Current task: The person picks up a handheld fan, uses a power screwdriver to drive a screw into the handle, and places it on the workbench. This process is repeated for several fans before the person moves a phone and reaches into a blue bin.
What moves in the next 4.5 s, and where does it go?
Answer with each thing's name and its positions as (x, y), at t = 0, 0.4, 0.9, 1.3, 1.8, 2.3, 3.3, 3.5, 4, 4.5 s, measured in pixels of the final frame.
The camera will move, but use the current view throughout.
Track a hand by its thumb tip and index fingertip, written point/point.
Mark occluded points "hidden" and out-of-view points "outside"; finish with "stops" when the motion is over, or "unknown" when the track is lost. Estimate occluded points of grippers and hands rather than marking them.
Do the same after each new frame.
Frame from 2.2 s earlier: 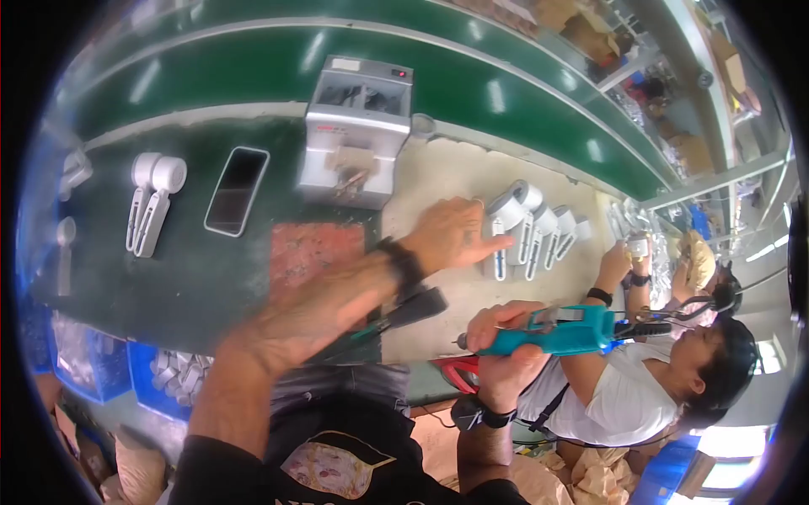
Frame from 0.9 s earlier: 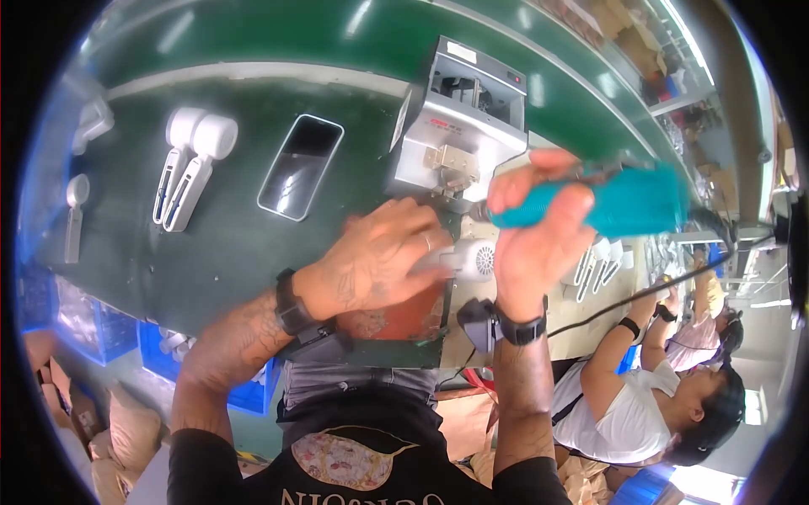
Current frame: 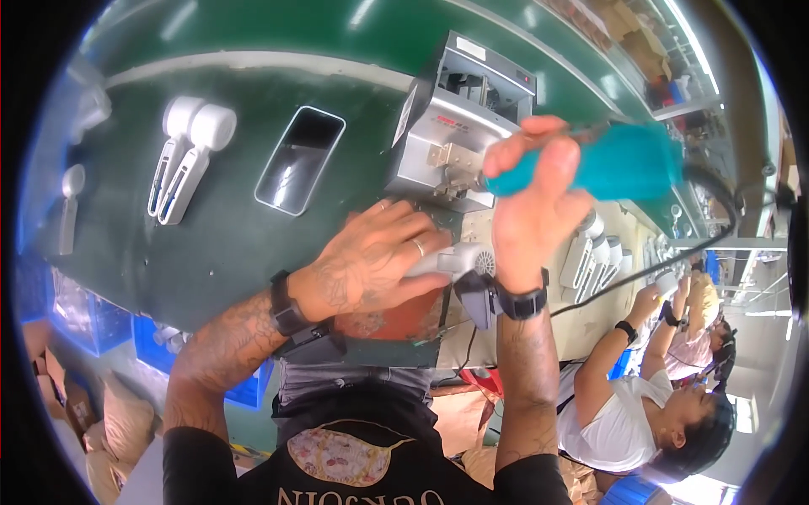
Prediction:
teal power screwdriver: (588, 167) (556, 173) (577, 240) (584, 246) (571, 242) (584, 173) (567, 276) (565, 277) (601, 384) (596, 383)
white handheld fan: (442, 261) (436, 262) (440, 265) (442, 261) (441, 260) (437, 263) (441, 265) (443, 265) (374, 265) (142, 146)
left hand: (438, 279)/(443, 243) (432, 281)/(446, 241) (439, 281)/(445, 245) (438, 281)/(444, 245) (438, 280)/(442, 244) (433, 277)/(439, 247) (432, 272)/(441, 245) (431, 272)/(441, 246) (350, 275)/(361, 252) (422, 199)/(426, 162)
right hand: (568, 141)/(527, 129) (525, 154)/(493, 154) (557, 241)/(519, 202) (586, 254)/(534, 208) (543, 238)/(510, 220) (562, 149)/(525, 131) (547, 280)/(514, 245) (535, 280)/(508, 253) (630, 408)/(593, 357) (583, 408)/(560, 351)

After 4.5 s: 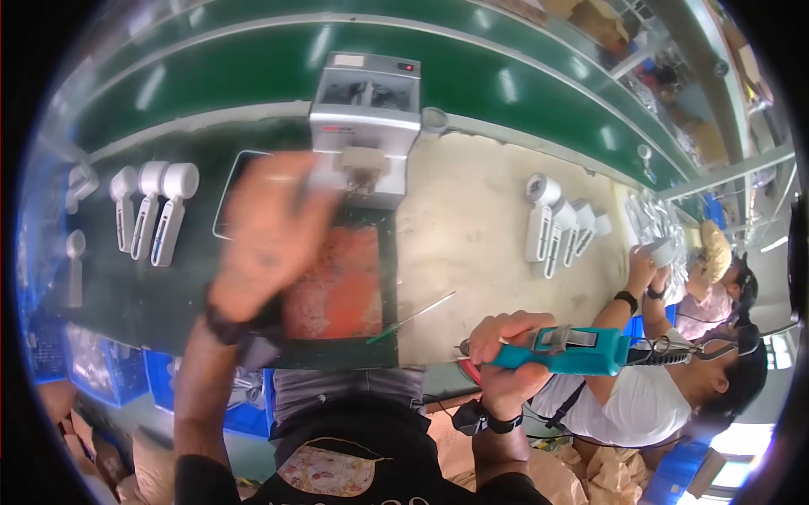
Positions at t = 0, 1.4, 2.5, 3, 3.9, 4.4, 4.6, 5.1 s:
teal power screwdriver: (556, 351) (522, 300) (474, 251) (485, 211) (445, 186) (435, 190) (436, 184) (429, 118)
white handheld fan: (538, 216) (382, 273) (366, 282) (364, 273) (356, 257) stops
left hand: (331, 201)/(326, 169) (382, 288)/(382, 267) (380, 298)/(371, 274) (374, 284)/(370, 255) (368, 278)/(367, 238) (372, 279)/(369, 243) (369, 278)/(366, 240) (363, 273)/(369, 241)
right hand: (538, 382)/(510, 323) (519, 320)/(465, 255) (457, 268)/(424, 211) (497, 210)/(430, 161) (404, 190)/(397, 168) (391, 195)/(394, 195) (395, 192)/(396, 196) (392, 107)/(386, 115)

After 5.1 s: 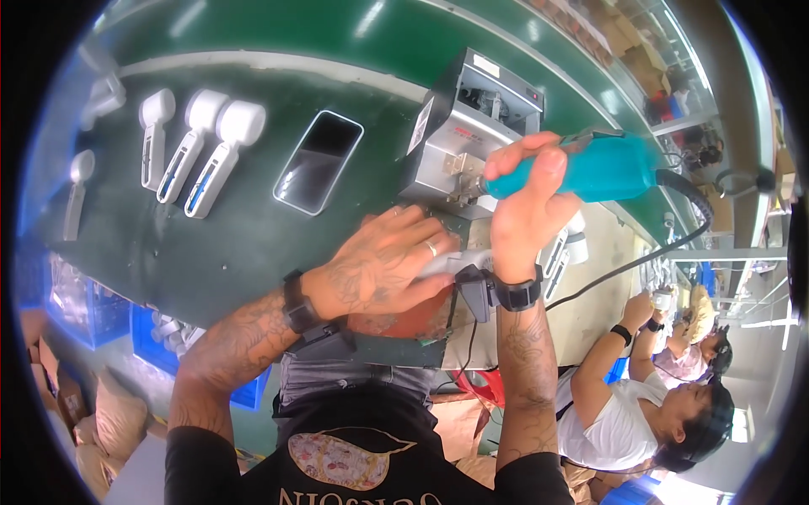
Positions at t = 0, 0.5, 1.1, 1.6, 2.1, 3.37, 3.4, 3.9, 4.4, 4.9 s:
teal power screwdriver: (575, 172) (594, 268) (567, 276) (554, 255) (563, 427) (561, 305) (559, 306) (584, 336) (603, 290) (563, 158)
white handheld fan: (450, 263) (458, 265) (448, 268) (434, 280) (239, 182) (202, 145) stops
white handheld fan: hidden hidden hidden hidden (520, 341) (494, 312) (489, 312) (468, 319) (461, 296) (453, 268)
left hand: (438, 277)/(453, 248) (440, 275)/(453, 248) (434, 275)/(454, 249) (429, 279)/(446, 254) (240, 179)/(242, 155) (456, 288)/(468, 265) (454, 288)/(464, 265) (452, 305)/(454, 283) (456, 291)/(454, 262) (444, 279)/(457, 243)
right hand: (556, 152)/(525, 143) (589, 263)/(541, 217) (549, 280)/(515, 245) (530, 254)/(501, 241) (560, 443)/(536, 393) (548, 311)/(529, 281) (544, 314)/(526, 283) (582, 340)/(550, 292) (609, 299)/(552, 238) (541, 142)/(513, 137)

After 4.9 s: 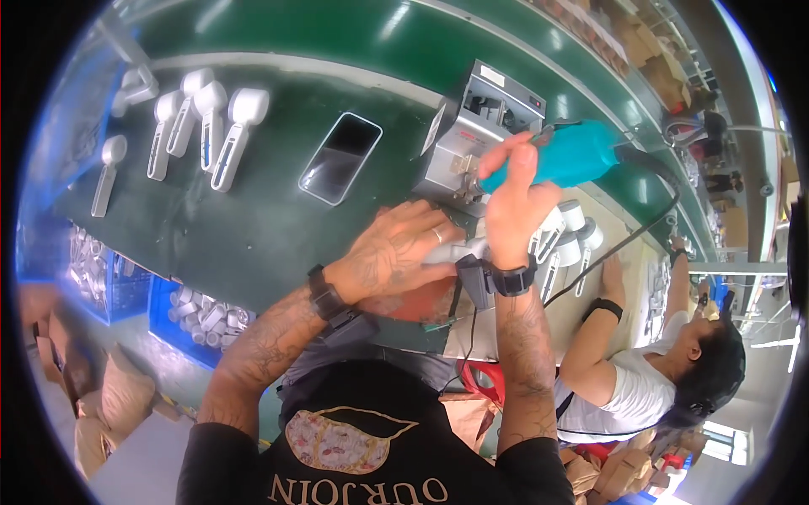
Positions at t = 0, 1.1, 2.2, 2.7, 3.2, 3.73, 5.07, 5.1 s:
teal power screwdriver: (554, 159) (547, 221) (572, 242) (550, 255) (549, 255) (577, 357) (574, 321) (577, 322)
white handheld fan: (451, 252) (448, 253) (453, 254) (452, 256) (446, 267) (260, 129) (261, 138) (261, 138)
white handheld fan: hidden hidden hidden hidden hidden (536, 246) (474, 279) (473, 281)
left hand: (449, 269)/(461, 236) (453, 272)/(449, 242) (443, 258)/(459, 235) (444, 262)/(458, 238) (444, 277)/(460, 250) (261, 149)/(255, 123) (459, 289)/(467, 265) (460, 290)/(466, 266)
right hand: (532, 144)/(510, 140) (520, 213)/(500, 212) (552, 230)/(523, 206) (524, 249)/(505, 230) (534, 257)/(510, 240) (571, 371)/(543, 324) (557, 332)/(533, 285) (567, 333)/(538, 281)

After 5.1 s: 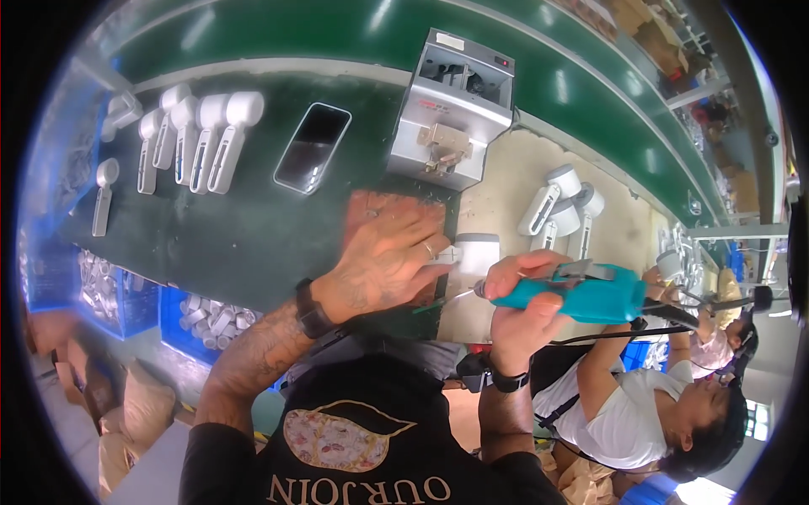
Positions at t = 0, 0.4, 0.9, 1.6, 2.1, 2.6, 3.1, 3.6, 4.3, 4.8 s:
teal power screwdriver: (569, 294) (552, 249) (548, 245) (547, 244) (557, 147) (515, 119) (544, 192) (503, 190) (513, 121) (545, 224)
white handheld fan: (449, 256) (433, 260) (432, 259) (432, 263) (439, 232) stops
left hand: (444, 269)/(447, 243) (444, 270)/(442, 241) (441, 272)/(438, 241) (442, 269)/(434, 245) (438, 245)/(440, 216) (430, 253)/(440, 217) (438, 253)/(441, 220) (430, 251)/(430, 217) (428, 248)/(440, 217) (427, 243)/(439, 216)
right hand: (553, 307)/(523, 252) (532, 265)/(492, 206) (534, 256)/(497, 207) (530, 253)/(494, 203) (538, 125)/(506, 115) (481, 109)/(465, 112) (514, 182)/(493, 166) (454, 187)/(453, 190) (481, 108)/(466, 114) (516, 221)/(493, 195)

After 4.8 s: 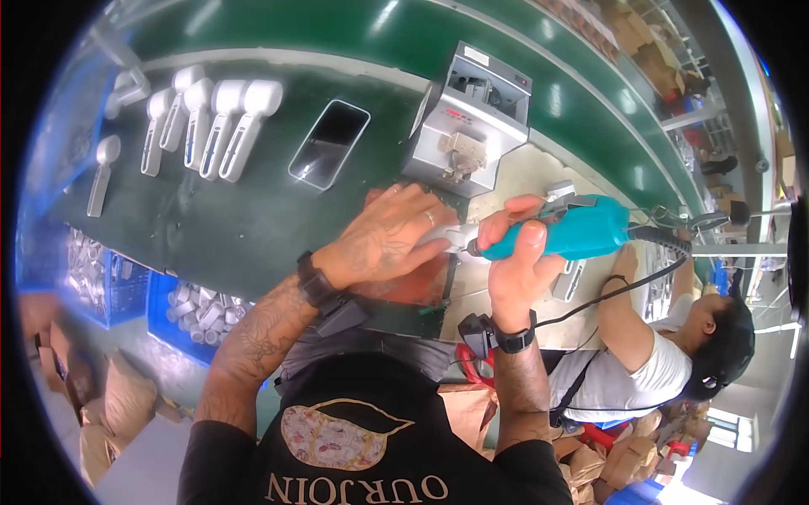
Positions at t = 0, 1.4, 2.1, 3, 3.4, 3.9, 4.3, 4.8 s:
teal power screwdriver: (559, 232) (569, 334) (581, 340) (605, 200) (543, 138) (558, 202) (541, 201) (559, 172)
white handheld fan: (446, 237) (257, 119) stops
white handheld fan: (551, 205) (551, 205) (550, 207) (455, 247) (445, 238) stops
left hand: (438, 245)/(451, 220) (348, 147)/(349, 115) (547, 216)/(537, 197) (447, 258)/(457, 225) (444, 255)/(456, 219) stops
right hand: (536, 228)/(509, 203) (566, 355)/(528, 309) (567, 355)/(541, 312) (596, 188)/(552, 153) (515, 120)/(496, 121) (537, 189)/(511, 174) (516, 193)/(496, 192) (532, 151)/(511, 144)

